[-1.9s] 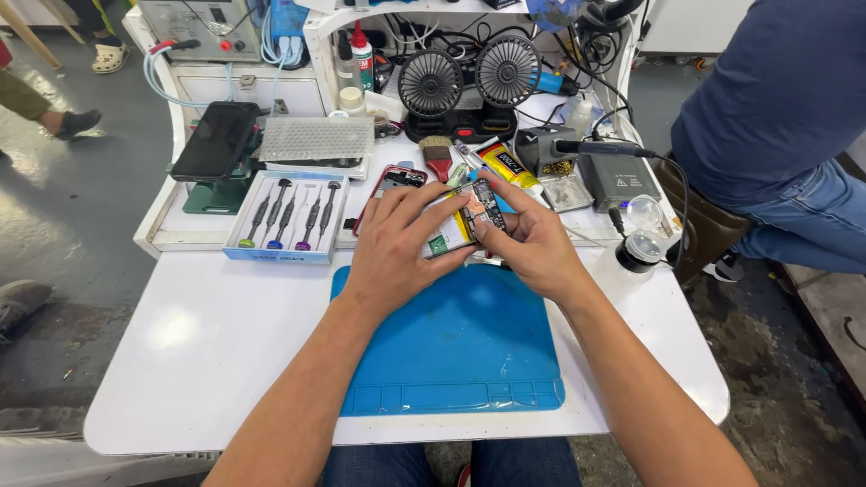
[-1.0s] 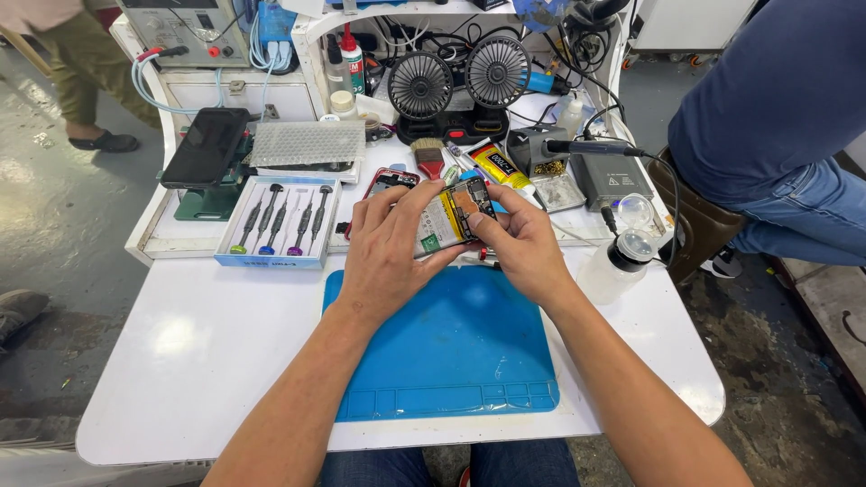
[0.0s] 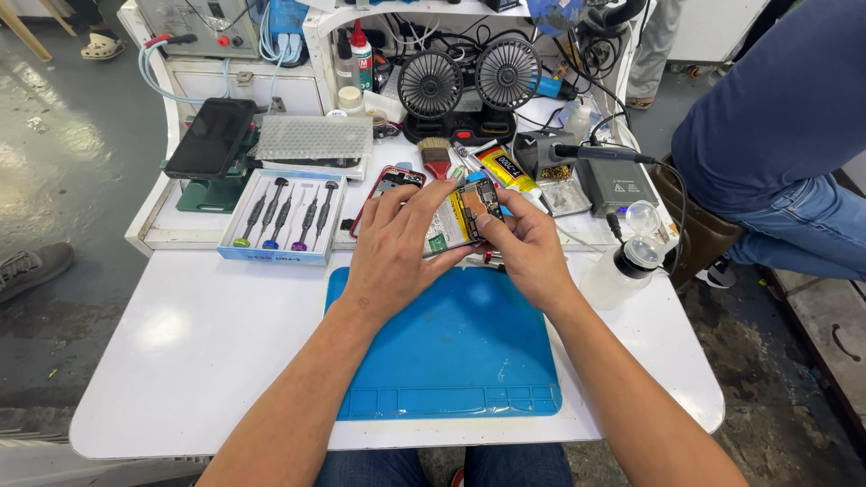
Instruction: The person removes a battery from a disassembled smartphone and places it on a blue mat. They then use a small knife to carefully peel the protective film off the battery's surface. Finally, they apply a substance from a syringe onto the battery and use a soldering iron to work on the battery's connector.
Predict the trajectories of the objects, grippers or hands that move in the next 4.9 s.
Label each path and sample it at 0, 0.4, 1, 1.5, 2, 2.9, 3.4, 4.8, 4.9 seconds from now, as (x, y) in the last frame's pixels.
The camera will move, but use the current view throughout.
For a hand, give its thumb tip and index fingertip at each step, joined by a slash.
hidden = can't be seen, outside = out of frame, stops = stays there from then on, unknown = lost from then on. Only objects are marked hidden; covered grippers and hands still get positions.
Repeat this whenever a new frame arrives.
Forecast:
black Oppo smartphone without back cover: (448, 218) (437, 208) (444, 227) (442, 227) (436, 225) (436, 224) (424, 219) (301, 170) (297, 169)
clear pump bottle with black collar and flip lid: (622, 273) (622, 273) (622, 273) (622, 273) (622, 273) (622, 273) hidden (433, 144) (392, 119)
left hand: (467, 251)/(457, 182) (454, 218)/(457, 181) (421, 190)/(469, 213) (425, 191)/(466, 210) (417, 189)/(462, 212) (415, 187)/(459, 209) (398, 185)/(447, 192) (252, 149)/(304, 131) (252, 151)/(301, 132)
right hand: (481, 218)/(475, 195) (555, 185)/(474, 197) (478, 209)/(479, 220) (475, 210)/(475, 222) (471, 214)/(471, 219) (467, 218)/(468, 219) (597, 211)/(599, 213) (413, 164)/(441, 91) (376, 138)/(391, 72)

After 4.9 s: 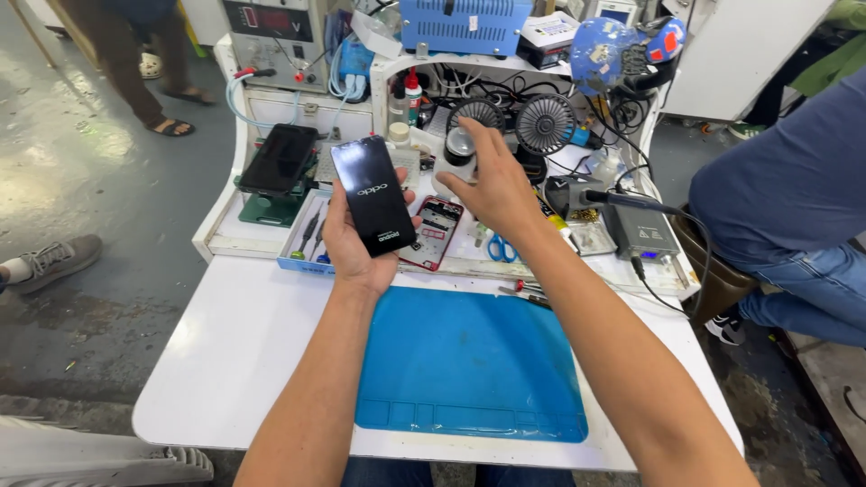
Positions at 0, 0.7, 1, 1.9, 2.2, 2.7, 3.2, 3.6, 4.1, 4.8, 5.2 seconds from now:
black Oppo smartphone without back cover: (372, 196) (467, 229) (499, 261) (509, 274) (510, 274) (510, 277) (513, 279) (511, 283) (515, 284) (513, 291) (490, 340)
white phone battery with yellow edges: hidden hidden (498, 268) (507, 285) (508, 284) (508, 287) (511, 290) (509, 295) (513, 295) (509, 300) (482, 342)
left hand: (337, 177)/(379, 164) (468, 218)/(467, 202) (508, 250)/(488, 227) (522, 271)/(500, 244) (522, 274)/(499, 245) (523, 277)/(500, 246) (524, 279)/(503, 248) (524, 285)/(506, 250) (523, 285)/(504, 251) (516, 288)/(506, 259) (507, 330)/(516, 316)
right hand: (441, 174)/(460, 120) (522, 203)/(513, 206) (544, 253)/(545, 246) (538, 261)/(537, 255) (538, 262)/(538, 256) (535, 263)/(533, 257) (532, 263)/(532, 258) (533, 265)/(532, 260) (529, 264)/(526, 258) (532, 274)/(533, 270) (587, 277)/(582, 271)

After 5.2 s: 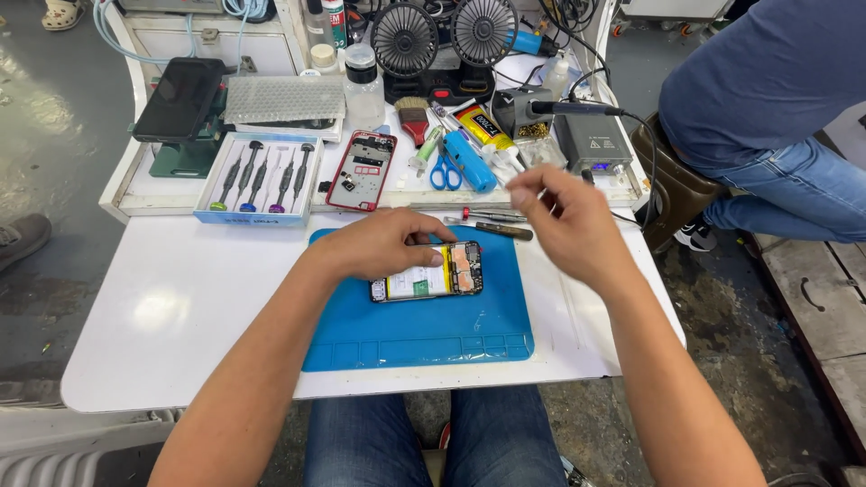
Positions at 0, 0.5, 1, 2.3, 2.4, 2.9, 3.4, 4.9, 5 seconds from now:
black Oppo smartphone without back cover: (426, 272) (426, 276) (422, 278) (407, 280) (409, 277) (422, 278) (412, 284) stops
left hand: (441, 259)/(453, 244) (413, 297)/(419, 275) (410, 282)/(410, 282) (403, 296)/(407, 295) (403, 295)/(405, 295) (409, 298)/(402, 301) (405, 301)/(403, 262) (407, 303)/(399, 248) (408, 301)/(389, 246)
right hand: (516, 193)/(512, 188) (493, 274)/(480, 269) (439, 290)/(432, 271) (424, 289)/(427, 296) (427, 291)/(428, 296) (421, 285)/(428, 292) (421, 297)/(428, 296) (414, 263)/(421, 267) (415, 243)/(420, 247)

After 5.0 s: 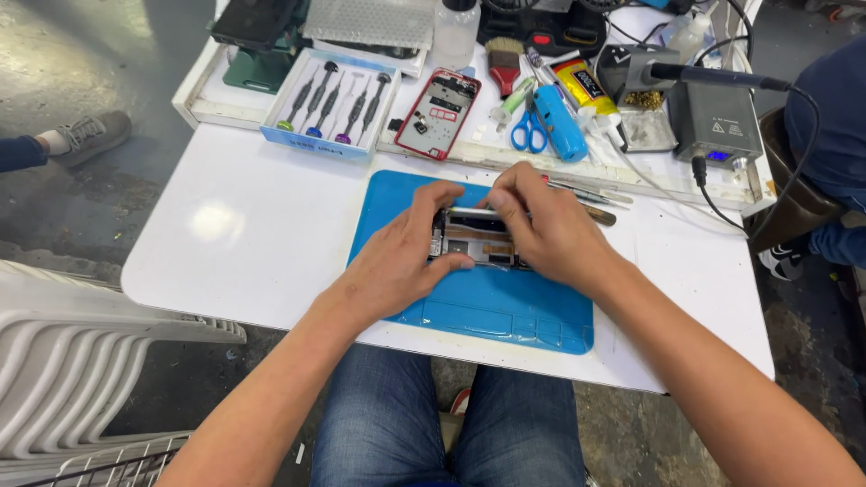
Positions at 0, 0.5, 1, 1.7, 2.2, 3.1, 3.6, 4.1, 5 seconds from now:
black Oppo smartphone without back cover: (474, 246) (487, 242) (487, 243) (488, 237) (488, 243) (350, 216) stops
white phone battery with yellow edges: (476, 222) (482, 198) (480, 201) (568, 162) (588, 164) (548, 183) (555, 180) (492, 232) (479, 261)
left hand: (470, 259)/(462, 194) (468, 257)/(465, 228) (467, 255)/(467, 227) (466, 267)/(470, 217) (449, 272)/(470, 196) outside unknown
right hand: (491, 197)/(494, 202) (467, 196)/(466, 177) (454, 201)/(448, 200) (559, 138)/(554, 140) (588, 135)/(581, 139) (555, 165)/(564, 167) (576, 148)/(582, 154) (491, 267)/(492, 254) (517, 271)/(500, 263)

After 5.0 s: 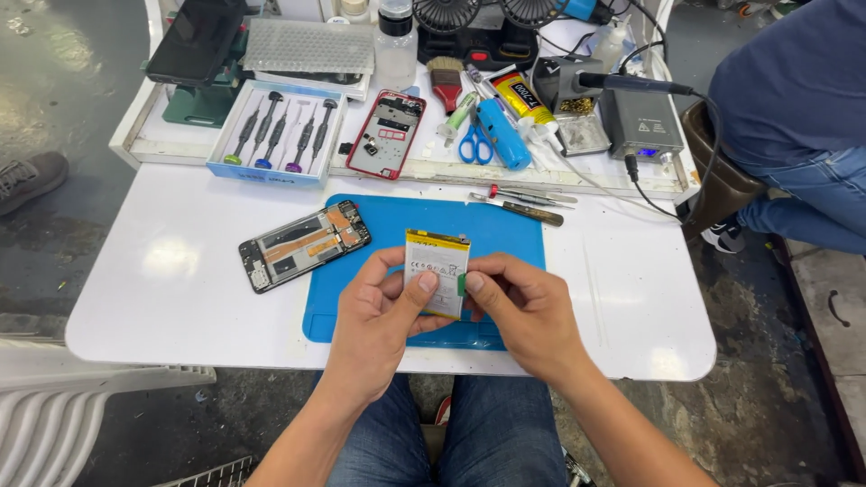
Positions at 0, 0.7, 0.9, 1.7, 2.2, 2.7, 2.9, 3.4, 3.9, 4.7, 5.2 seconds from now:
white phone battery with yellow edges: (436, 275) (452, 278) (434, 272) (437, 281) (456, 292) stops
metal tweezers: (539, 193) (539, 193) (539, 193) (538, 193) (567, 195) (542, 285) (535, 281) (517, 267) (518, 270) (531, 284) (517, 278)
left hand: (430, 279)/(431, 257) (438, 276)/(444, 287) (417, 268)/(427, 274) (463, 304)/(435, 252) (466, 319)/(468, 264) (460, 315)/(466, 268) (462, 314)/(470, 280) (465, 315)/(471, 282) (465, 310)/(474, 287) (460, 314)/(474, 297) (463, 317)/(470, 304)
right hand: (471, 281)/(456, 274) (464, 284)/(464, 297) (471, 277)/(481, 243) (580, 215)/(562, 197) (581, 212)/(576, 198) (548, 287)/(530, 276) (542, 285)/(523, 273) (526, 271)/(509, 259) (525, 273)/(509, 264) (512, 283)/(503, 245) (496, 273)/(488, 275)

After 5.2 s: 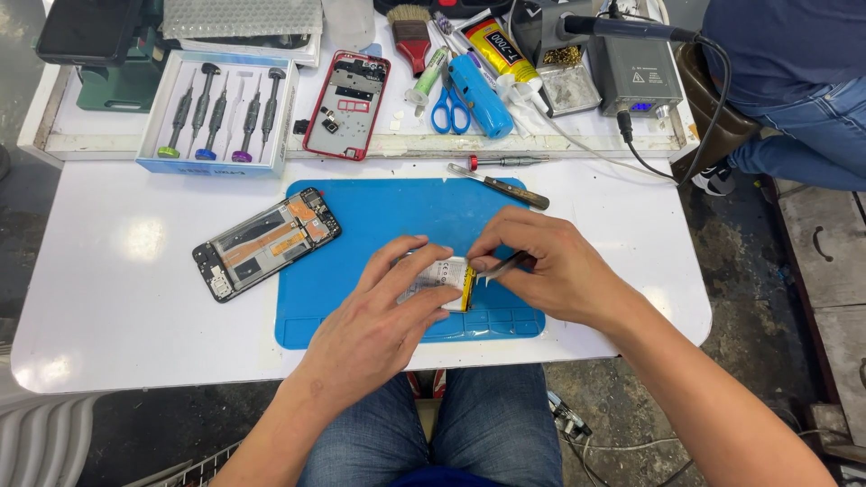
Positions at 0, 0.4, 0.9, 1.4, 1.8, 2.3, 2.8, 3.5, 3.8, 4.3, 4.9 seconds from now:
white phone battery with yellow edges: (440, 283) (446, 291) (466, 262) (467, 217) (463, 209) (464, 204) (479, 210) (479, 223) (477, 223) (464, 232) (474, 237)
metal tweezers: (503, 266) (505, 265) (514, 212) (519, 188) (516, 189) (518, 189) (518, 192) (513, 197) (512, 196) (499, 209) (529, 188)
left hand: (446, 315)/(453, 300) (445, 318)/(452, 298) (469, 250)/(476, 232) (458, 208)/(457, 198) (459, 201)/(456, 187) (459, 204)/(457, 174) (442, 195)/(450, 173) (443, 195)/(443, 193) (457, 207)/(452, 176) (448, 197)/(441, 192) (455, 202)/(461, 207)
right hand: (480, 263)/(471, 267) (487, 265)/(481, 277) (482, 213)/(474, 204) (473, 201)/(477, 209) (475, 202)/(477, 202) (475, 194)/(475, 191) (478, 203)/(478, 198) (474, 213)/(477, 213) (478, 215)/(480, 214) (470, 226)/(471, 223) (491, 195)/(480, 181)

